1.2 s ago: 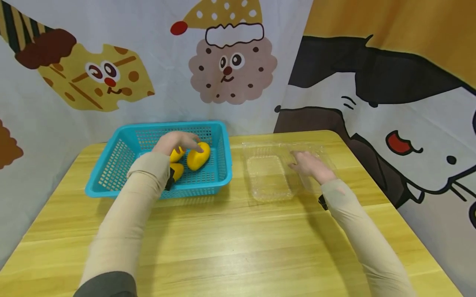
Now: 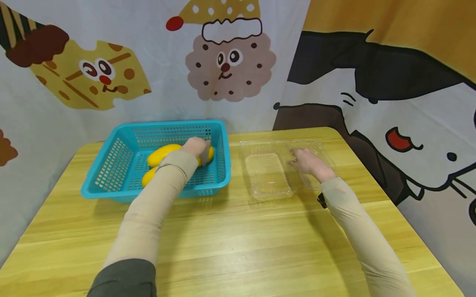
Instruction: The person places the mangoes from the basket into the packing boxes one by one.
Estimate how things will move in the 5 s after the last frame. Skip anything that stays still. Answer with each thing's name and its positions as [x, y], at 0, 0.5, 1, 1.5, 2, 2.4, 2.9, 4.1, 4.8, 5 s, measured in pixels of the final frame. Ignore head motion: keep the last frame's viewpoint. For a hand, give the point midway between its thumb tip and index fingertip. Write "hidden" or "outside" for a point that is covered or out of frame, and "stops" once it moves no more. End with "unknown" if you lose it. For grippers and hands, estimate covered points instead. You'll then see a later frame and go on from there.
yellow mango: [202, 155] [204, 154] [200, 147] [218, 139] [248, 138] [262, 148] [268, 161] stops
left hand: [207, 150] [209, 148] [210, 137] [228, 129] [258, 131] [270, 138] [275, 152] [277, 151] [257, 129] [241, 127]

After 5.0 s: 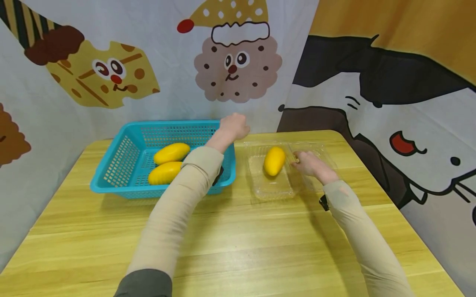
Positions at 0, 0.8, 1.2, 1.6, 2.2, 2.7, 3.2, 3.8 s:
yellow mango: [172, 153] [172, 153] [172, 153] [176, 154] [177, 155] [178, 155] [185, 152] [188, 146]
left hand: [247, 128] [193, 140] [182, 145] [177, 148] [179, 152] [182, 151] [188, 148] [197, 139]

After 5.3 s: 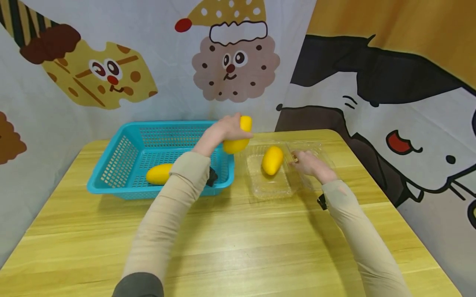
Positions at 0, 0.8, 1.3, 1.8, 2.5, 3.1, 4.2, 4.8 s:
yellow mango: [238, 135] [259, 144] [260, 152] [260, 157] [259, 162] stops
left hand: [247, 124] [266, 134] [267, 143] [267, 146] [264, 148] [261, 144] [219, 145] [189, 161]

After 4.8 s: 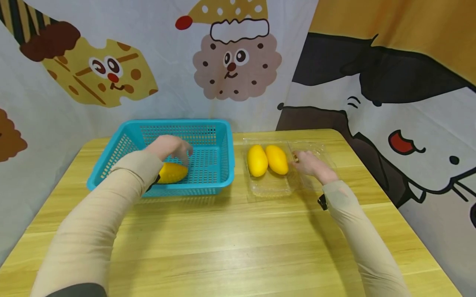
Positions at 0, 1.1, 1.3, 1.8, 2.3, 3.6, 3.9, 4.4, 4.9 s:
yellow mango: [169, 172] [167, 172] [168, 172] [170, 169] [175, 156] [234, 156] [249, 160] [272, 173] [273, 177]
left hand: [189, 160] [175, 172] [175, 172] [178, 164] [186, 155] [245, 154] [261, 159] [282, 172] [284, 176]

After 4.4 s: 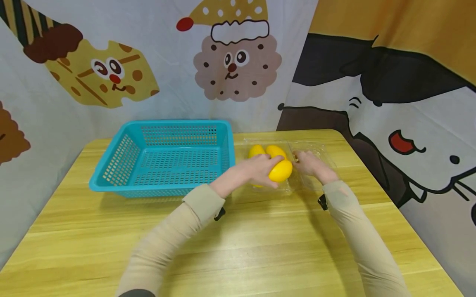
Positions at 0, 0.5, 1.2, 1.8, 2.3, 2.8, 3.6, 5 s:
yellow mango: [272, 173] [274, 176] [273, 180] [274, 180] [280, 182] stops
left hand: [283, 172] [284, 176] [286, 179] [277, 174] [256, 164] [250, 162] [249, 162] [258, 172]
right hand: [293, 157] [293, 158] [293, 158] [294, 158] [293, 158] [312, 154] [337, 167] [322, 125]

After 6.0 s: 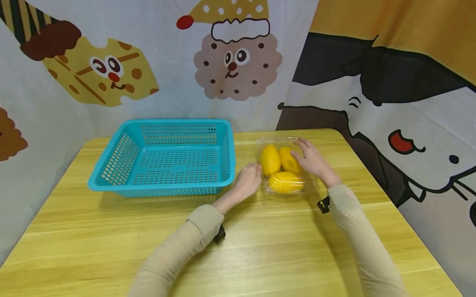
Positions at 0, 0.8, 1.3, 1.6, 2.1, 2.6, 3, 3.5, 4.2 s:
left hand: [262, 172] [267, 183] [267, 193] [267, 194] [269, 193] [264, 178] [261, 161] [259, 151] [260, 154]

